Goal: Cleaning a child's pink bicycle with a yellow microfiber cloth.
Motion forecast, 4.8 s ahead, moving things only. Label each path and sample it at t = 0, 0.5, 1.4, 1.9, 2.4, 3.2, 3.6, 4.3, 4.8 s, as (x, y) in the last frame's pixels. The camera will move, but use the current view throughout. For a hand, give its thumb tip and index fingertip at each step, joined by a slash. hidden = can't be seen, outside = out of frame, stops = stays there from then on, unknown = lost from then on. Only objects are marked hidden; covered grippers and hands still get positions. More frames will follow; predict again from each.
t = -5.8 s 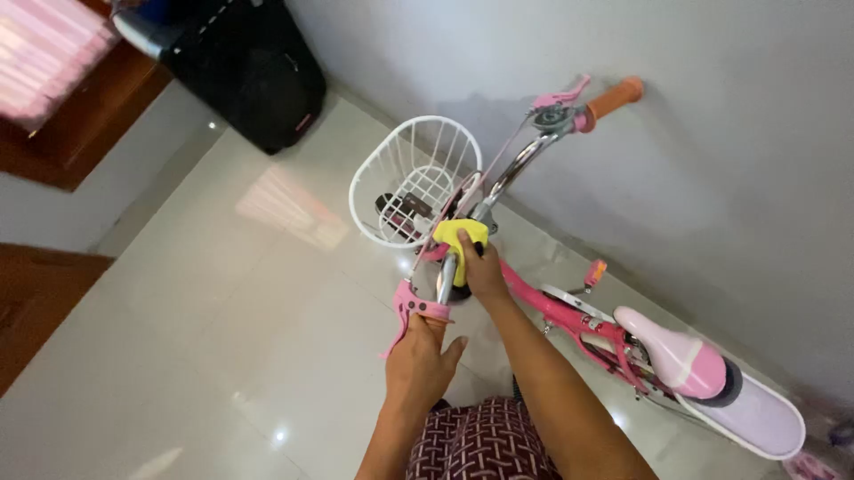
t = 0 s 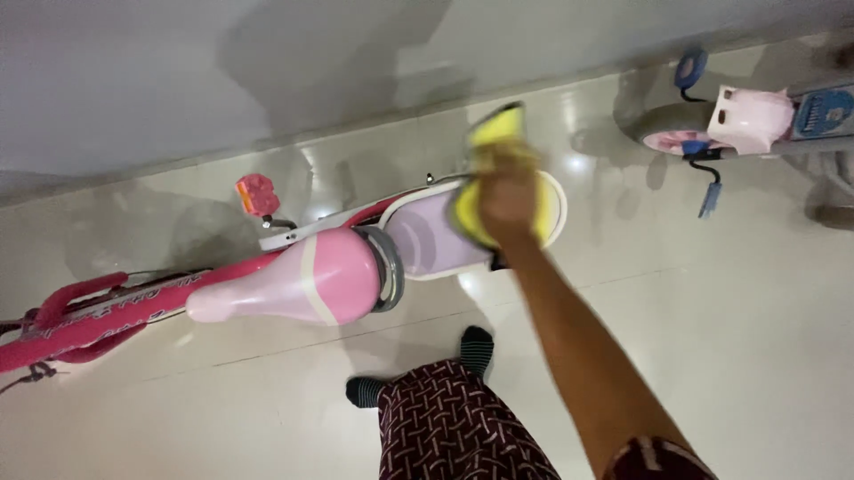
yellow microfiber cloth: (499, 180) (504, 254) (284, 286) (281, 293) (290, 314) outside outside outside outside
right hand: (476, 183)/(486, 170) (519, 265)/(514, 248) (235, 356)/(237, 283) (233, 358)/(248, 273) (234, 356)/(249, 281) outside outside outside outside

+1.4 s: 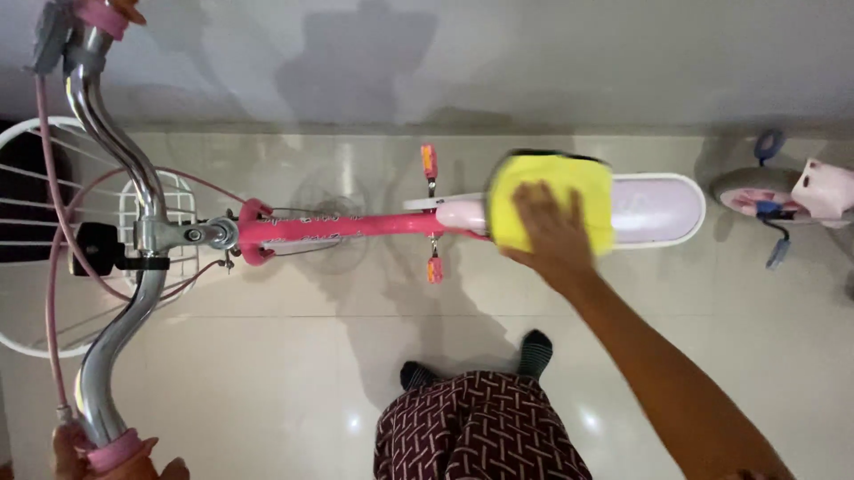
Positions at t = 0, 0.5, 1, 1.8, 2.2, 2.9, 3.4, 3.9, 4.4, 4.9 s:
yellow microfiber cloth: (551, 203) (541, 210) (561, 219) (88, 306) outside (99, 280) (124, 286) outside outside outside
left hand: (95, 440)/(91, 430) (163, 474)/(62, 422) outside/(37, 405) outside outside outside outside outside outside outside
right hand: (498, 251)/(512, 198) (488, 255)/(511, 196) (500, 249)/(522, 198) (91, 303)/(107, 303) (18, 378)/(35, 343) (54, 268)/(81, 265) (73, 246)/(97, 265) outside outside/(16, 441) outside

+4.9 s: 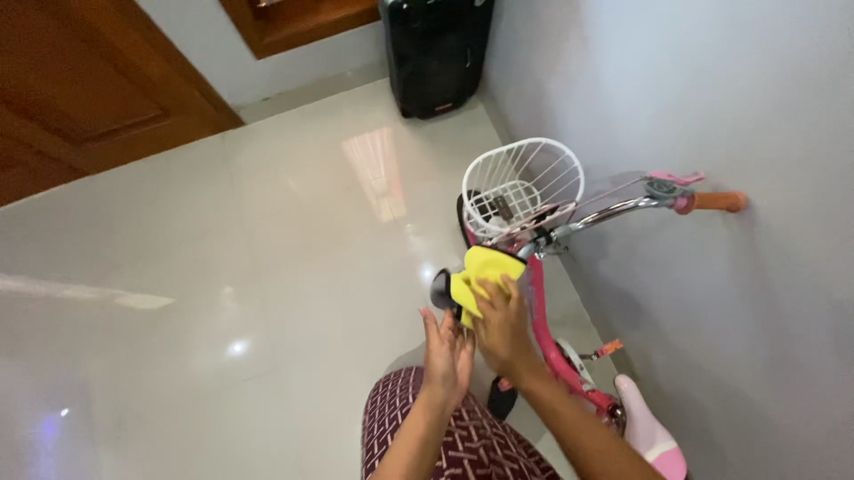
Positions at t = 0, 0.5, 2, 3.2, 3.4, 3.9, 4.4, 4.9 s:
yellow microfiber cloth: (480, 277) (466, 299) (510, 254) (574, 247) (690, 210) (706, 188) (571, 182) (535, 246)
left hand: (421, 314)/(455, 307) (426, 304)/(459, 300) (468, 316)/(471, 269) (477, 314)/(475, 267) (469, 317)/(470, 271) (476, 316)/(474, 271) stops
right hand: (472, 311)/(472, 290) (471, 322)/(465, 310) (521, 253)/(520, 260) (592, 270)/(578, 253) (698, 245)/(688, 210) (725, 162)/(711, 186) (590, 184)/(583, 186) (513, 253)/(507, 251)

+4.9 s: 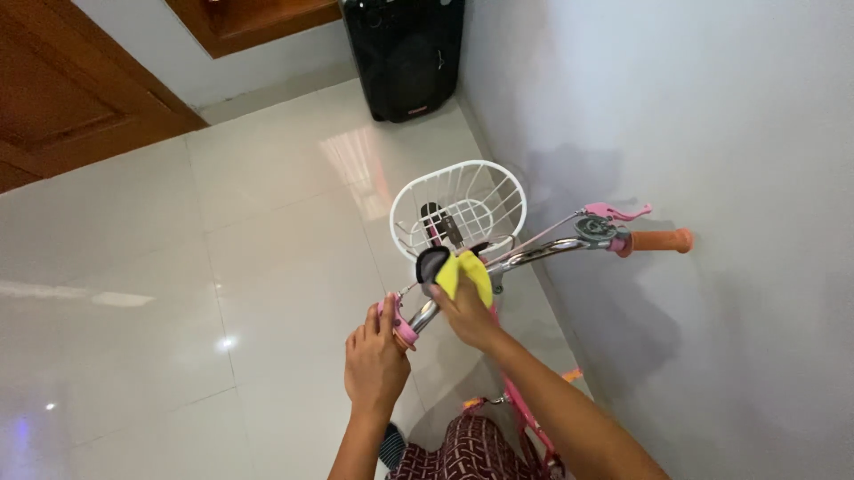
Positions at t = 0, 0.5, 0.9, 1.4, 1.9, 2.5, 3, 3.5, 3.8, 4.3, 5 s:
yellow microfiber cloth: (458, 276) (437, 324) (436, 290) (462, 278) (431, 291) (446, 295) (449, 285) (555, 218) (525, 241) (518, 248) (522, 286)
right hand: (432, 285)/(431, 280) (420, 332)/(415, 303) (435, 301)/(430, 284) (439, 245)/(441, 254) (432, 287)/(438, 280) (458, 282)/(451, 277) (463, 277)/(462, 272) (556, 228)/(556, 221) (516, 244)/(512, 242) (516, 249)/(507, 245) (507, 297)/(516, 282)

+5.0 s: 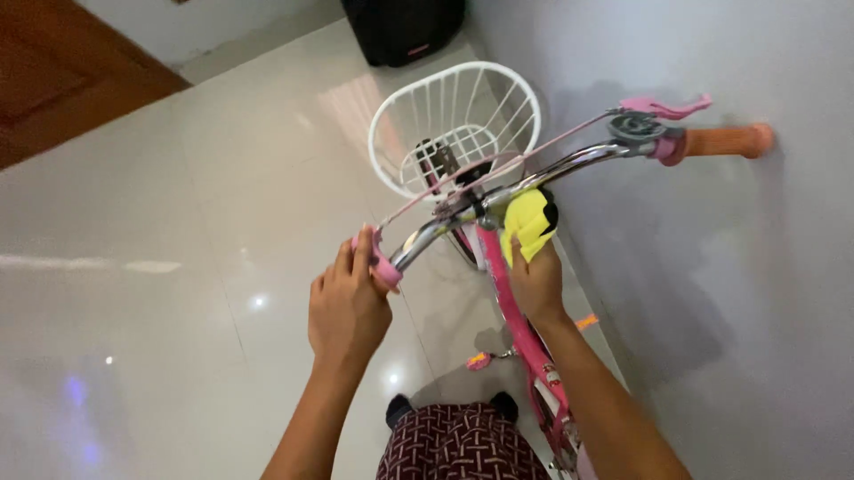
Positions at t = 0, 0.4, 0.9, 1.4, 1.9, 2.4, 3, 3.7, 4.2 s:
yellow microfiber cloth: (530, 221) (420, 239) (450, 206) (438, 203) (411, 235) (547, 174) (456, 206) (419, 235) (627, 401)
left hand: (376, 283)/(363, 230) (385, 287)/(375, 257) (384, 297)/(354, 265) (390, 286)/(360, 277) (392, 288)/(364, 286) (409, 298)/(377, 278) (405, 297)/(378, 276) (399, 300)/(372, 268) (399, 296)/(385, 269)
right hand: (511, 236)/(522, 216) (405, 265)/(417, 229) (442, 204)/(443, 204) (424, 217)/(448, 192) (403, 238)/(413, 220) (548, 192)/(541, 165) (444, 226)/(459, 207) (412, 250)/(433, 219) (605, 417)/(635, 393)

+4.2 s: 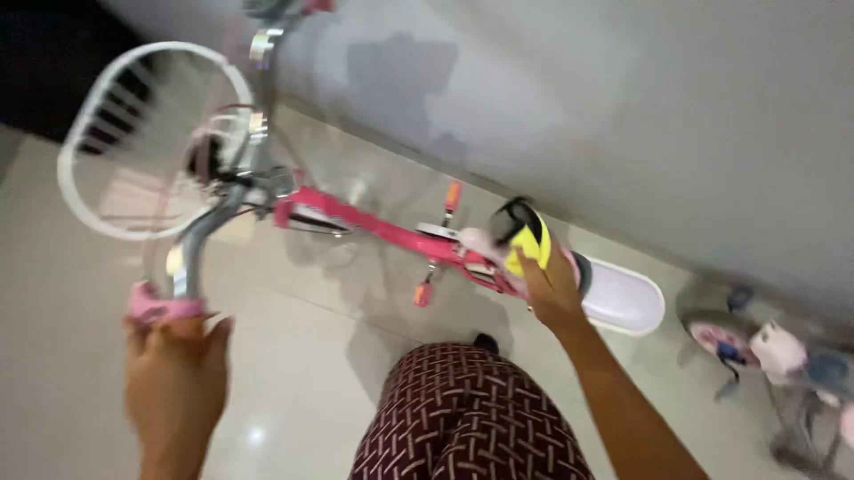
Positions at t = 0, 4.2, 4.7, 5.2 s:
yellow microfiber cloth: (523, 237) (635, 301) (525, 251) (560, 256)
right hand: (518, 266)/(524, 226) (654, 289)/(637, 285) (519, 255)/(550, 226) (567, 230)/(578, 220)

